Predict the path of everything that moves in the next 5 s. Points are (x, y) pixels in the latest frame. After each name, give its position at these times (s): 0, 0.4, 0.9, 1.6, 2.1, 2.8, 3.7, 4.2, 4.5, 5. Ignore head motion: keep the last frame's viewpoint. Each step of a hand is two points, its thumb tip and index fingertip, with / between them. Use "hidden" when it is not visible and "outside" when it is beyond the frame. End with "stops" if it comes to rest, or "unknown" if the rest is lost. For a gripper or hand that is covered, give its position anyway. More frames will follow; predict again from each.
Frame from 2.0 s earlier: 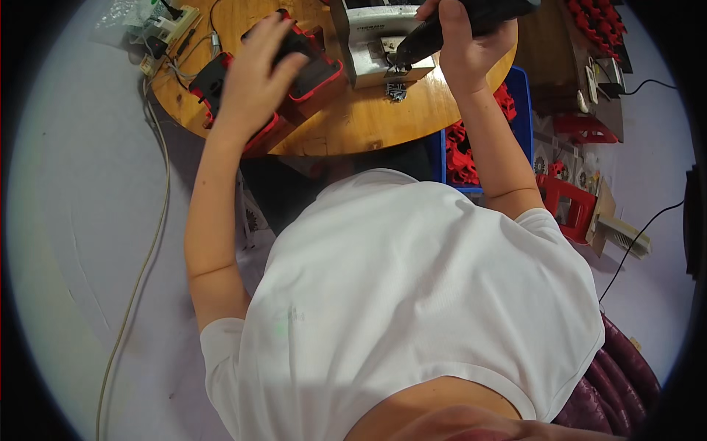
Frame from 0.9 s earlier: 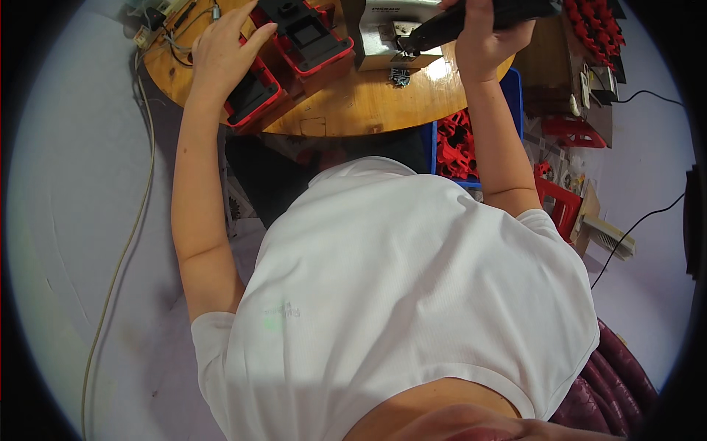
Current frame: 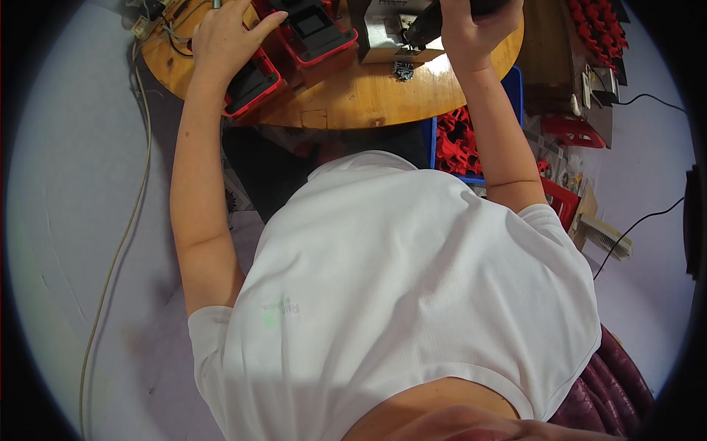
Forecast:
black electric screwdriver: (447, 13) (393, 3) (379, 0) (373, 1) (358, 7) (462, 12) (336, 16) (292, 34) (427, 6) (441, 18)
left hand: (278, 18)/outside (283, 14)/outside (283, 16)/outside (282, 15)/outside (281, 16)/outside (278, 19)/outside (287, 15)/outside (280, 10)/outside (278, 17)/outside (240, 19)/(214, 10)

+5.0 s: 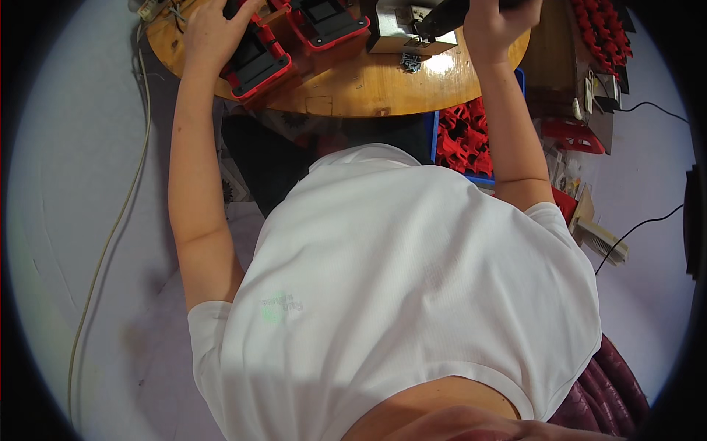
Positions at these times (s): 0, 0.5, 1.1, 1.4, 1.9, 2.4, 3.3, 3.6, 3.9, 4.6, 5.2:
black electric screwdriver: (455, 11) (298, 21) (271, 34) outside (415, 3) (209, 64) (472, 5) (462, 12) outside outside outside
left hand: (249, 3)/outside outside/(235, 1) outside (253, 3)/outside (247, 5)/outside outside (251, 3)/outside (248, 5)/outside (250, 6)/outside (256, 7)/outside unknown
right hand: outside outside outside outside outside (170, 16)/outside outside outside outside unknown

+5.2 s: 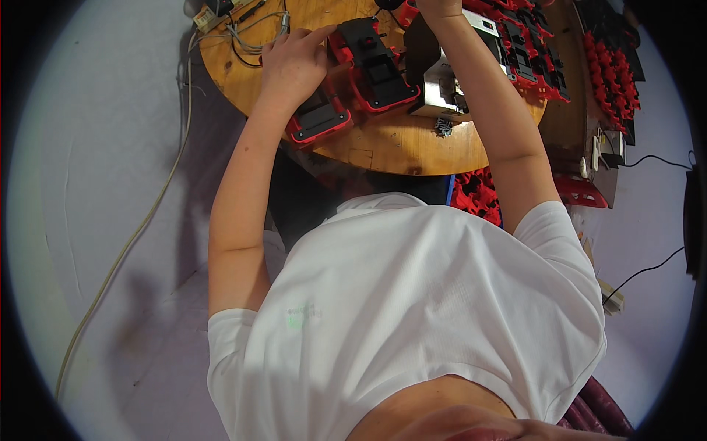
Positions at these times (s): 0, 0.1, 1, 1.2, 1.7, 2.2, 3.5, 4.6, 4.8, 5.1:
black electric screwdriver: (389, 3) (390, 3) (476, 62) (493, 78) (474, 72) hidden (503, 85) (375, 39) (391, 51) (529, 99)
right hand: outside outside outside (509, 25)/(521, 17) outside outside (514, 56)/(529, 50) outside outside (567, 51)/(560, 21)

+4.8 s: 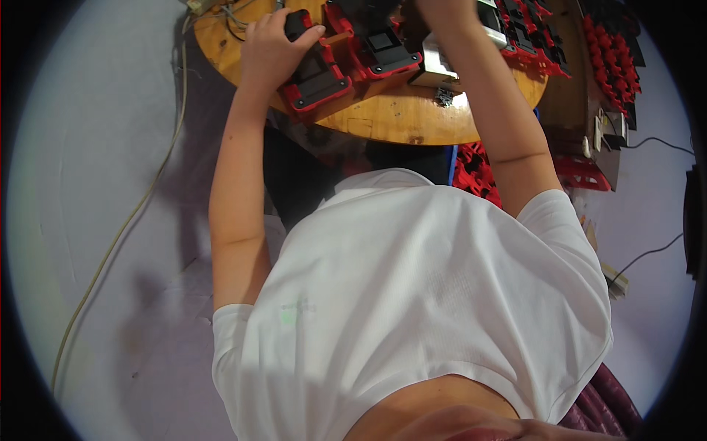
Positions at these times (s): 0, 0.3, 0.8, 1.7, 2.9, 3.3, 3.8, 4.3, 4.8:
black electric screwdriver: (381, 9) (525, 54) (510, 53) outside outside outside (515, 41) (489, 47) outside
left hand: (318, 32)/(287, 10) (310, 32)/(281, 13) (302, 33)/(274, 15) (312, 33)/(278, 13) (316, 34)/(279, 16) (315, 37)/(282, 15) (307, 34)/(277, 16) (305, 35)/(275, 14) (320, 36)/(277, 14)
right hand: outside (557, 4)/outside (539, 34)/(536, 21) outside outside outside (532, 28)/(524, 11) (514, 6)/(505, 1) outside

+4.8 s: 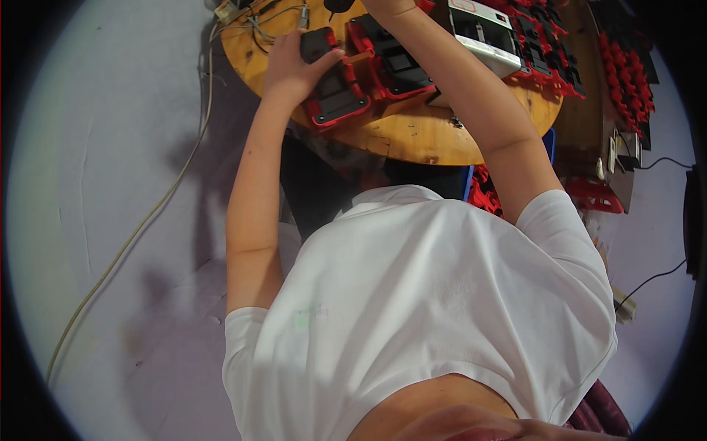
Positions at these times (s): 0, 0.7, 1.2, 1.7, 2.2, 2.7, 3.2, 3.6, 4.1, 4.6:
black electric screwdriver: (339, 4) (314, 15) (502, 66) (517, 71) (504, 71) (314, 19) (273, 28) (268, 31) (461, 28) (482, 89)
red and black plastic toy body: (392, 57) (392, 57) (392, 57) (392, 57) (392, 57) (392, 57) (392, 57) (392, 57) (388, 58) (331, 109)
red and black plastic toy body: (329, 79) (329, 79) (329, 79) (329, 79) (329, 79) (329, 79) (329, 79) (329, 79) (329, 79) (316, 56)
left hand: (342, 55)/(302, 31) (341, 58)/(298, 35) (329, 55)/(293, 36) (328, 56)/(292, 37) (329, 55)/(293, 37) (328, 63)/(289, 41) (338, 64)/(291, 41) (331, 67)/(292, 46) (402, 37)/(358, 18) (341, 26)/(346, 48)
right hand: outside outside (519, 31)/(521, 13) (536, 53)/(537, 40) (521, 41)/(520, 28) outside outside outside outside (483, 26)/(462, 11)

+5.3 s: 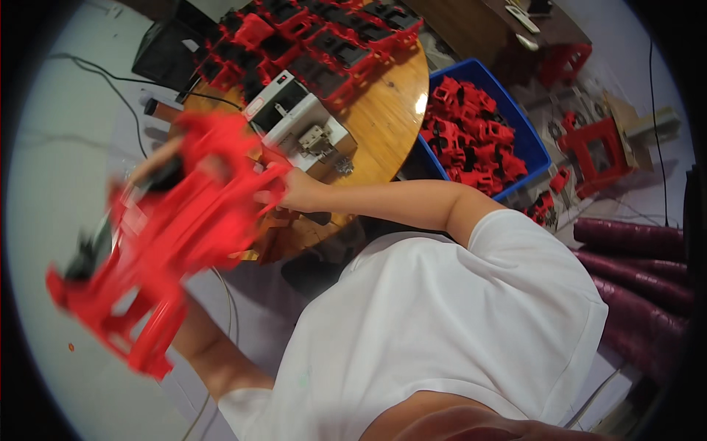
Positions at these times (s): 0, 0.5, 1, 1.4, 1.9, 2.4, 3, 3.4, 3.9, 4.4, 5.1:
black electric screwdriver: (244, 190) (236, 189) (238, 210) (247, 189) (268, 144) (286, 129) (291, 129) (294, 134) (295, 144) (250, 189) (245, 196)
red and black plastic toy body: (392, 20) (392, 20) (380, 19) (368, 5) (204, 197) (247, 201) stops
red and black plastic toy body: (367, 33) (367, 33) (367, 33) (284, 110) (200, 234) (220, 239) (252, 241) stops
left hand: (199, 177)/(228, 167) (433, 55)/(416, 41) (395, 50)/(386, 35) (364, 30)/(346, 10) (230, 209)/(203, 207) (268, 229)/(237, 201) (267, 230)/(236, 212) (279, 180)/(243, 165) (250, 185)/(228, 181) (251, 189)/(229, 185) (252, 190)/(234, 184)
right hand: (253, 195)/(254, 183) (269, 227)/(261, 214) (287, 235)/(276, 224) (254, 219)/(254, 195) (248, 145)/(255, 146) (259, 108)/(266, 103) (271, 119)/(270, 90) (276, 115)/(277, 89) (273, 118)/(277, 93) (214, 137)/(216, 122) (204, 175)/(192, 144)

